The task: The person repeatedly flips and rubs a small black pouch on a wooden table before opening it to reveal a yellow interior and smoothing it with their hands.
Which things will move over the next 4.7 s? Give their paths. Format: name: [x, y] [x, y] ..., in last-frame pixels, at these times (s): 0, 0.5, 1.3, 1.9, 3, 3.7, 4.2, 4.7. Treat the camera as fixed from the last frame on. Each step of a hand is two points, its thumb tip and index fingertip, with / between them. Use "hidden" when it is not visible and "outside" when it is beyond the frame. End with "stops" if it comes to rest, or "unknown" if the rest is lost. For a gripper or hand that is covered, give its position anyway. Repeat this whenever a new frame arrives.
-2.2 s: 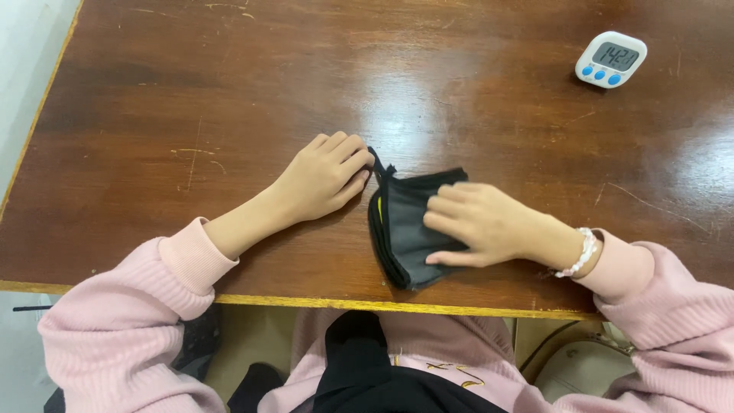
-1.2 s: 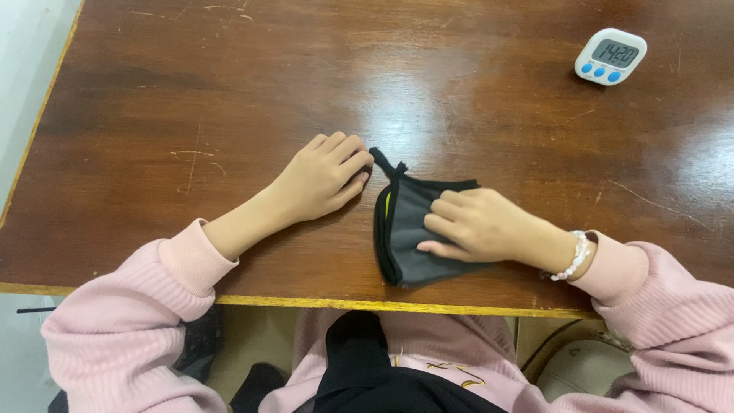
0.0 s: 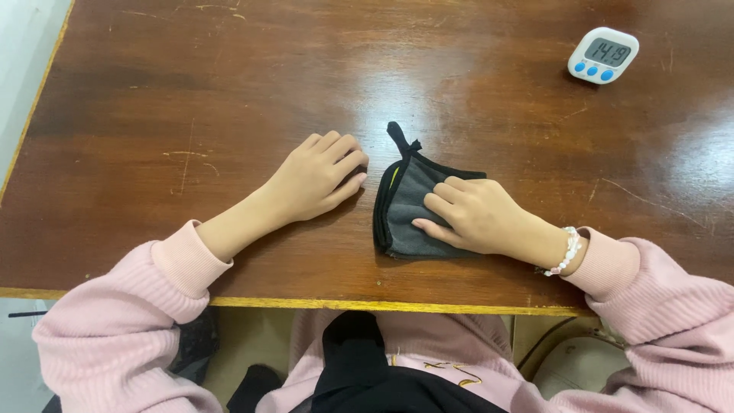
black and grey cloth pouch: [427, 208] [467, 135] [429, 198] [464, 137] [440, 179] [477, 126] [423, 209] [467, 137]
right hand: [418, 224]/[440, 210] [457, 143]/[481, 140] [420, 213]/[443, 201] [454, 143]/[480, 142] [431, 192]/[453, 183] [469, 129]/[495, 130] [417, 226]/[437, 213] [459, 141]/[485, 141]

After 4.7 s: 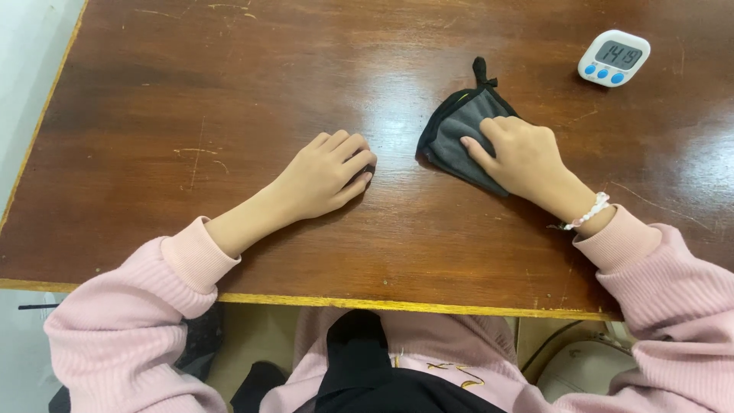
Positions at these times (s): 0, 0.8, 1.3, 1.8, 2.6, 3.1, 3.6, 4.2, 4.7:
black and grey cloth pouch: [474, 139] [455, 161] [455, 166] [449, 169] [431, 208] [461, 153] [441, 186] [466, 151] [434, 199]
right hand: [466, 143]/[491, 144] [447, 169]/[469, 161] [446, 177]/[469, 170] [443, 181]/[464, 170] [425, 225]/[446, 213] [455, 160]/[479, 155] [435, 199]/[454, 189] [458, 157]/[481, 155] [425, 214]/[449, 204]

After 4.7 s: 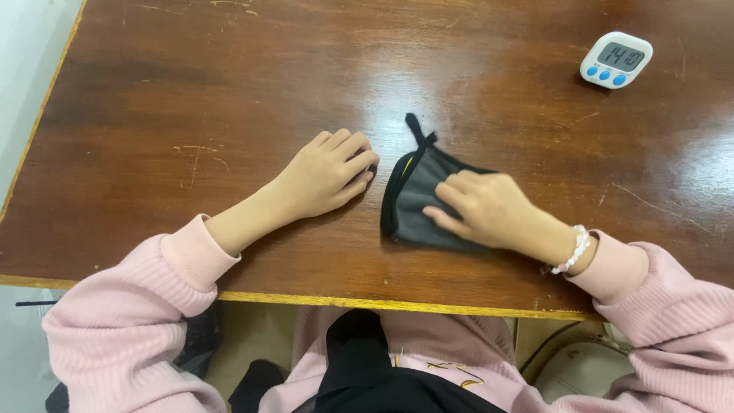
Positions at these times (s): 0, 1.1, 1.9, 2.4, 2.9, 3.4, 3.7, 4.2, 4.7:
black and grey cloth pouch: [436, 198] [432, 204] [436, 198] [454, 164] [460, 162] [433, 201] [472, 142] [441, 189] [457, 161]
right hand: [427, 214]/[451, 204] [426, 219]/[449, 208] [427, 214]/[451, 206] [447, 174]/[469, 166] [451, 171]/[474, 167] [427, 217]/[450, 206] [465, 147]/[489, 144] [433, 206]/[454, 196] [450, 170]/[472, 162]

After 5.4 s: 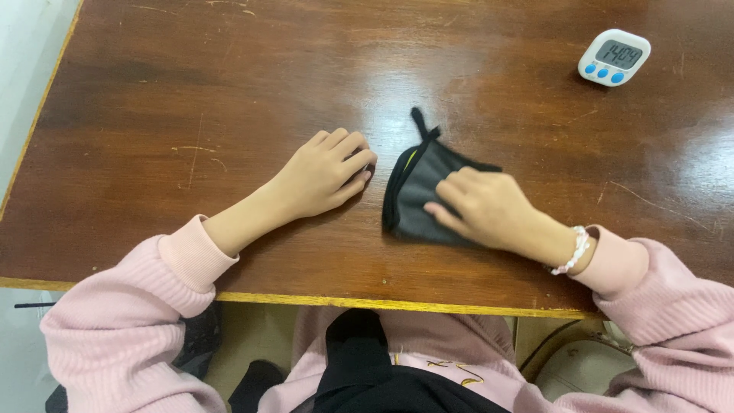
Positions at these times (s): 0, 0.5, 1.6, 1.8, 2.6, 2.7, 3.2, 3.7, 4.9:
black and grey cloth pouch: [437, 193] [461, 151] [466, 148] [467, 149] [466, 148] [465, 150] [437, 194] [463, 151] [468, 148]
right hand: [427, 210]/[452, 201] [454, 158]/[478, 154] [457, 153]/[482, 151] [457, 154]/[482, 154] [457, 152]/[483, 152] [456, 154]/[481, 154] [429, 208]/[451, 198] [455, 157]/[479, 156] [459, 154]/[483, 153]

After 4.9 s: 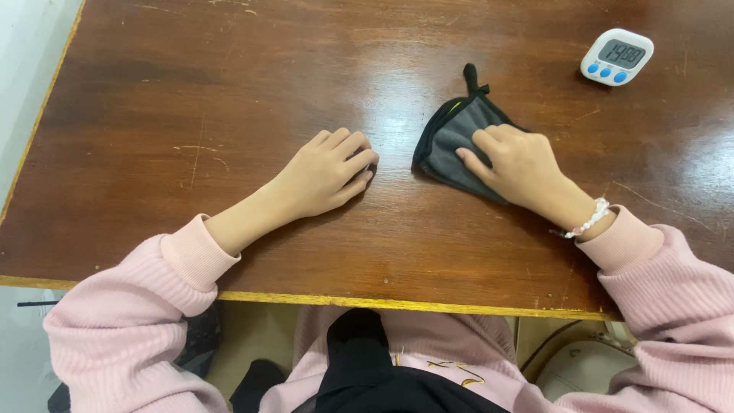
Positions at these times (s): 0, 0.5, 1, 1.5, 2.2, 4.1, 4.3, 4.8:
black and grey cloth pouch: [469, 147] [434, 202] [466, 147] [436, 199] [463, 154] [440, 189] stops
right hand: [460, 153]/[484, 152] [429, 217]/[450, 207] [459, 153]/[484, 152] [429, 216]/[451, 207] [456, 162]/[480, 159] [433, 205]/[454, 195] stops

